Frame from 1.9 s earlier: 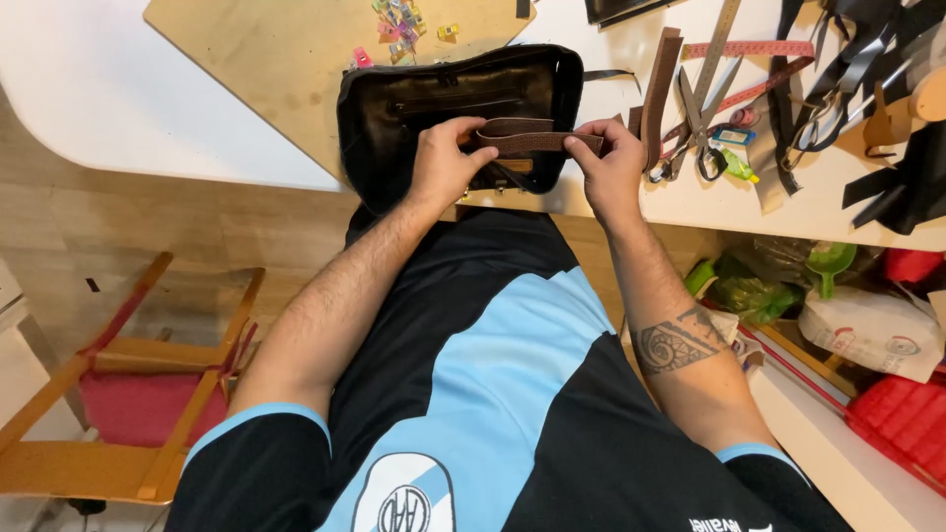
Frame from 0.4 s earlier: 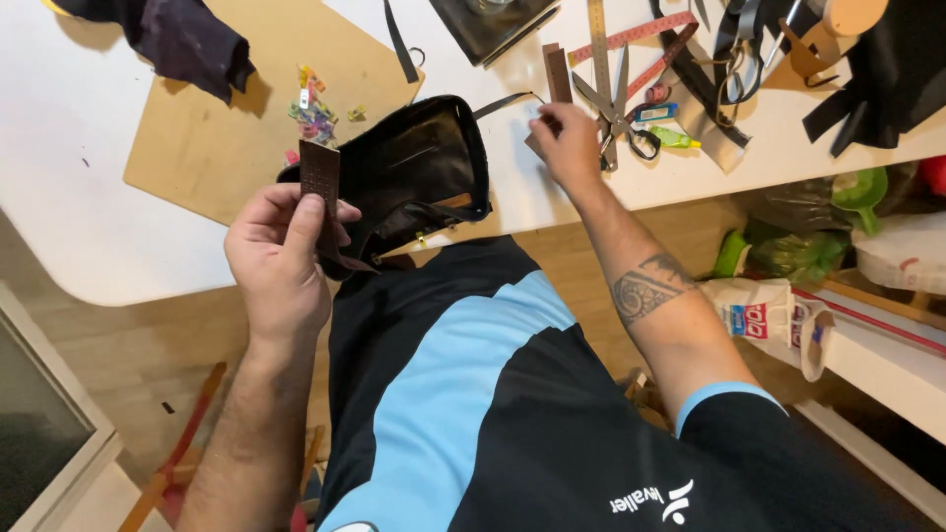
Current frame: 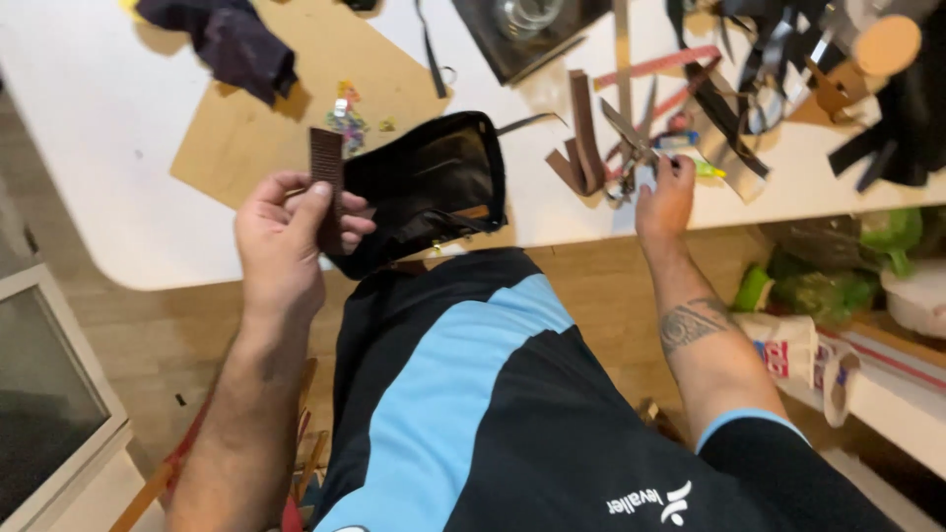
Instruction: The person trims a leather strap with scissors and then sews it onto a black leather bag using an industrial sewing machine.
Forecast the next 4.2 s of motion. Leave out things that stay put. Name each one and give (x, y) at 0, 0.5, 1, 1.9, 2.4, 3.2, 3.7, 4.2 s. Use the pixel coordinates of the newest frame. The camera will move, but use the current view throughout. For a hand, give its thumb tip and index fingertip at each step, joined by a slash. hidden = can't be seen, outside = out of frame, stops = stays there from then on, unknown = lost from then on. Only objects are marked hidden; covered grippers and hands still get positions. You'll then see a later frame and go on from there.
brown leather strap: (327, 192) (345, 172) (371, 181) (427, 176) (434, 178) (527, 179) (490, 179) (446, 180)
large metal scissors: (640, 148) (631, 143) (638, 131) (465, 226) (452, 220) (535, 209) (654, 202) (642, 138)
left hand: (325, 184)/(322, 180) (343, 164)/(339, 159) (372, 180)/(377, 173) (416, 187)/(427, 197) (418, 187)/(430, 195) (522, 188)/(527, 192) (643, 185)/(642, 191) (447, 176)/(455, 173)
right hand: (643, 186)/(660, 158) (620, 190)/(664, 155) (637, 183)/(653, 161) (454, 274)/(461, 244) (452, 250)/(464, 240) (527, 255)/(529, 246) (605, 245)/(611, 240) (628, 179)/(666, 152)

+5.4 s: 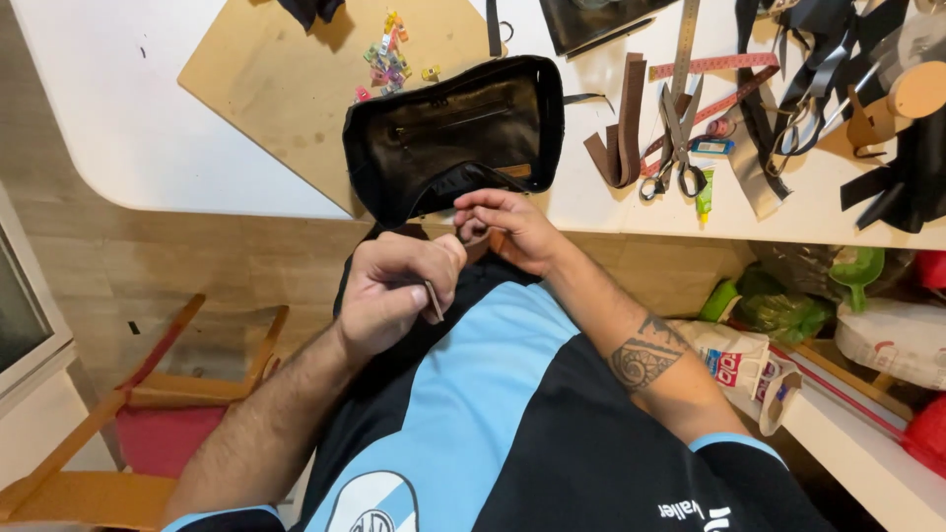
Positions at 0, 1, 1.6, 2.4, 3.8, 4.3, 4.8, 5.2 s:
brown leather strap: (448, 266) (508, 166) (521, 174) hidden hidden hidden (240, 291) (246, 350)
black leather bag: (455, 136) (455, 136) (442, 145) (437, 180) (425, 202) (418, 221) (413, 196) (435, 170)
left hand: (432, 300)/(450, 307) (488, 167)/(496, 159) (524, 177)/(518, 127) (453, 139)/(447, 69) (415, 177)/(419, 168) (400, 219)/(402, 183) (339, 218)/(317, 205) (360, 215)/(336, 193)
right hand: (476, 209)/(458, 200) (525, 167)/(530, 159) (539, 129)/(534, 122) (477, 182)/(487, 162) (453, 190)/(468, 188) (434, 221)/(442, 216) (451, 215)/(461, 209) (516, 167)/(525, 169)

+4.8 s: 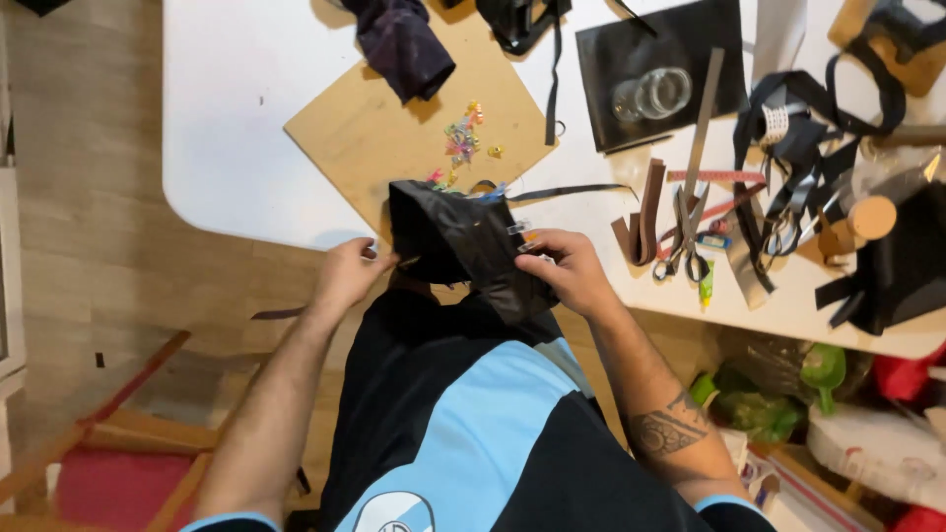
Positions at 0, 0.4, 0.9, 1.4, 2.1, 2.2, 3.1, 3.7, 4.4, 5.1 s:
brown leather strap: (288, 312) (288, 368) (288, 453) outside hidden hidden outside outside outside outside
black leather bag: (466, 244) (484, 227) (404, 330) (285, 500) outside outside outside outside stops
wooden chair with red seat: (111, 480) (111, 480) (111, 480) (111, 480) (111, 480) (111, 480) (111, 480) (94, 521) outside outside
left hand: (395, 255)/(371, 243) (409, 256)/(390, 234) (334, 438)/(331, 434) outside outside outside outside outside outside outside
right hand: (516, 259)/(524, 255) (565, 228)/(571, 231) (496, 273)/(496, 270) (310, 408)/(302, 413) outside outside outside outside outside outside

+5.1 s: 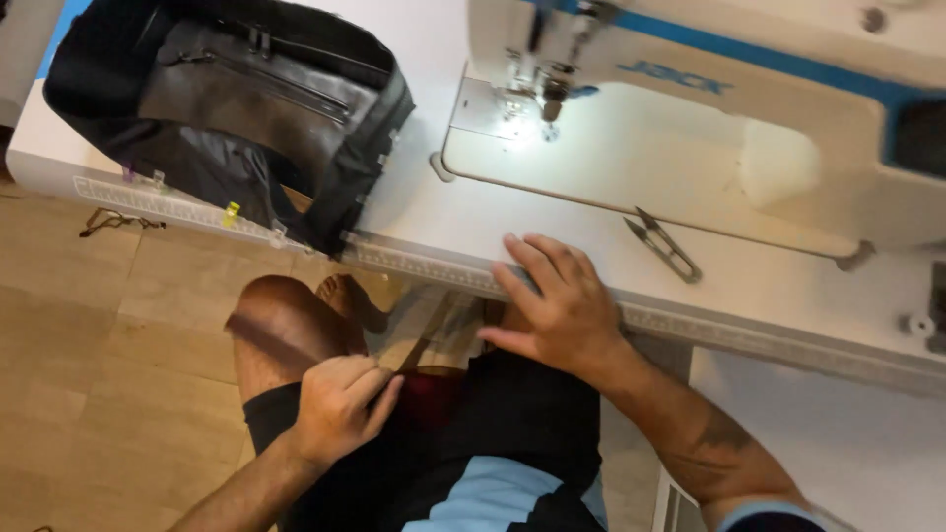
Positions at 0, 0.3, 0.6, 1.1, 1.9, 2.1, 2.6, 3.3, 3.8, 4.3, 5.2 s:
brown leather strap: (281, 347) (569, 503) (487, 474) (575, 215) (539, 229) (537, 200) (555, 119) (468, 168) (194, 21) (285, 75) (265, 133)
black leather bag: (236, 118) (236, 118) (236, 118) (236, 118) (236, 118) (236, 118) (236, 118) (244, 111) (266, 125) (266, 125) (287, 132)
left hand: (397, 374)/(379, 393) outside outside/(486, 521) (437, 360)/(447, 358) (486, 253)/(490, 250) (477, 256)/(482, 253) (485, 346)/(495, 345) (366, 210)/(363, 112) (307, 83)/(234, 31) (312, 109)/(272, 113) (386, 158)/(394, 153)
right hand: (476, 333)/(498, 267) (493, 357)/(484, 290) (535, 511)/(475, 461) (640, 230)/(647, 218) (527, 268)/(524, 246) (528, 253)/(502, 238) (531, 193)/(530, 145) (491, 143)/(475, 142) (177, 9)/(223, 76) (412, 170)/(416, 165) (463, 183)/(468, 168)

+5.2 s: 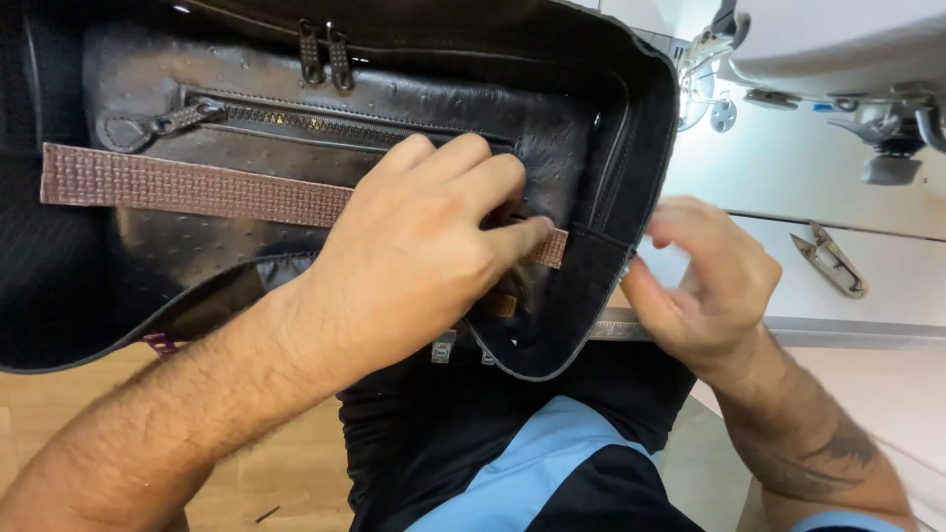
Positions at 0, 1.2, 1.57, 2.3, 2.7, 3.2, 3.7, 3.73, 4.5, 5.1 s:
brown leather strap: (303, 202) (353, 178) (301, 141) (312, 139) (312, 148) (309, 156) (309, 162) (312, 160) (331, 165) (336, 176)
black leather bag: (318, 170) (331, 139) (288, 110) (292, 115) (292, 118) (289, 124) (288, 127) (297, 126) (308, 137) (321, 139)
left hand: (532, 228)/(543, 218) (551, 208)/(573, 200) (506, 163)/(534, 147) (521, 164)/(539, 156) (502, 160)/(531, 154) (480, 152)/(477, 183) (516, 165)/(500, 178) (517, 166)/(502, 178) (520, 139)/(495, 182) (518, 153)/(513, 180)
right hand: (629, 238)/(647, 223) (591, 222)/(593, 226) (576, 200)/(573, 182) (559, 142)/(578, 114) (545, 152)/(573, 110) (541, 157)/(571, 115) (569, 220)/(579, 192) (571, 224)/(576, 194) (582, 237)/(554, 213) (609, 199)/(591, 189)

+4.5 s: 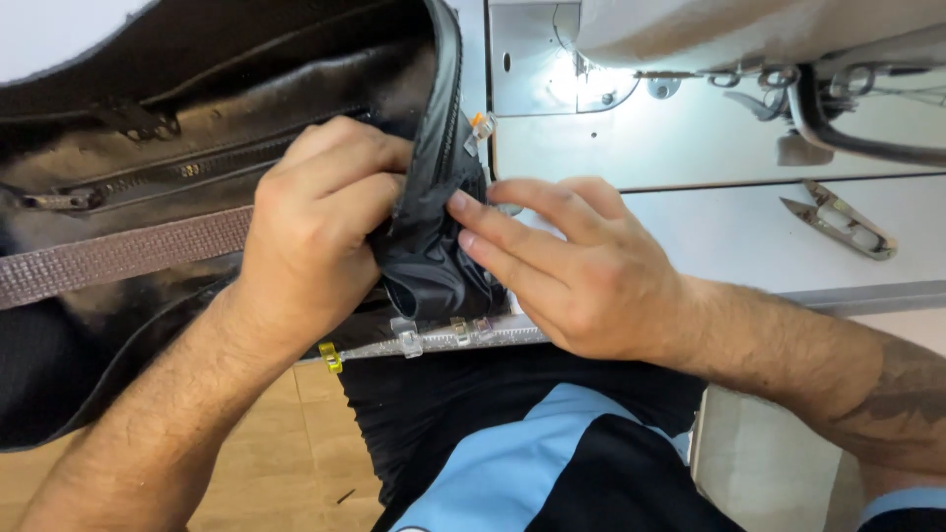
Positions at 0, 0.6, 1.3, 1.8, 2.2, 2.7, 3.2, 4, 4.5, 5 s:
brown leather strap: (192, 238) (208, 243) (244, 240) (258, 258) (261, 267) (269, 266) (252, 251) (268, 250) (280, 246) (278, 242)
black leather bag: (214, 192) (231, 193) (258, 194) (273, 204) (268, 217) (280, 214) (266, 206) (275, 212) stops
left hand: (404, 163)/(395, 211) (419, 172)/(412, 205) (487, 210)/(472, 206) (434, 243)/(466, 224) (448, 238)/(494, 207) (480, 247)/(459, 243) (466, 220)/(435, 251) (444, 210)/(433, 249) (500, 226)/(477, 228) (493, 217)/(467, 234)
right hand: (498, 254)/(469, 230) (524, 207)/(503, 198) (491, 206)/(506, 175) (462, 235)/(497, 186) (530, 182)/(503, 187) (505, 187)/(504, 184) (518, 199)/(515, 188) (503, 203)/(513, 182) (529, 204)/(543, 205) (506, 238)/(522, 173)

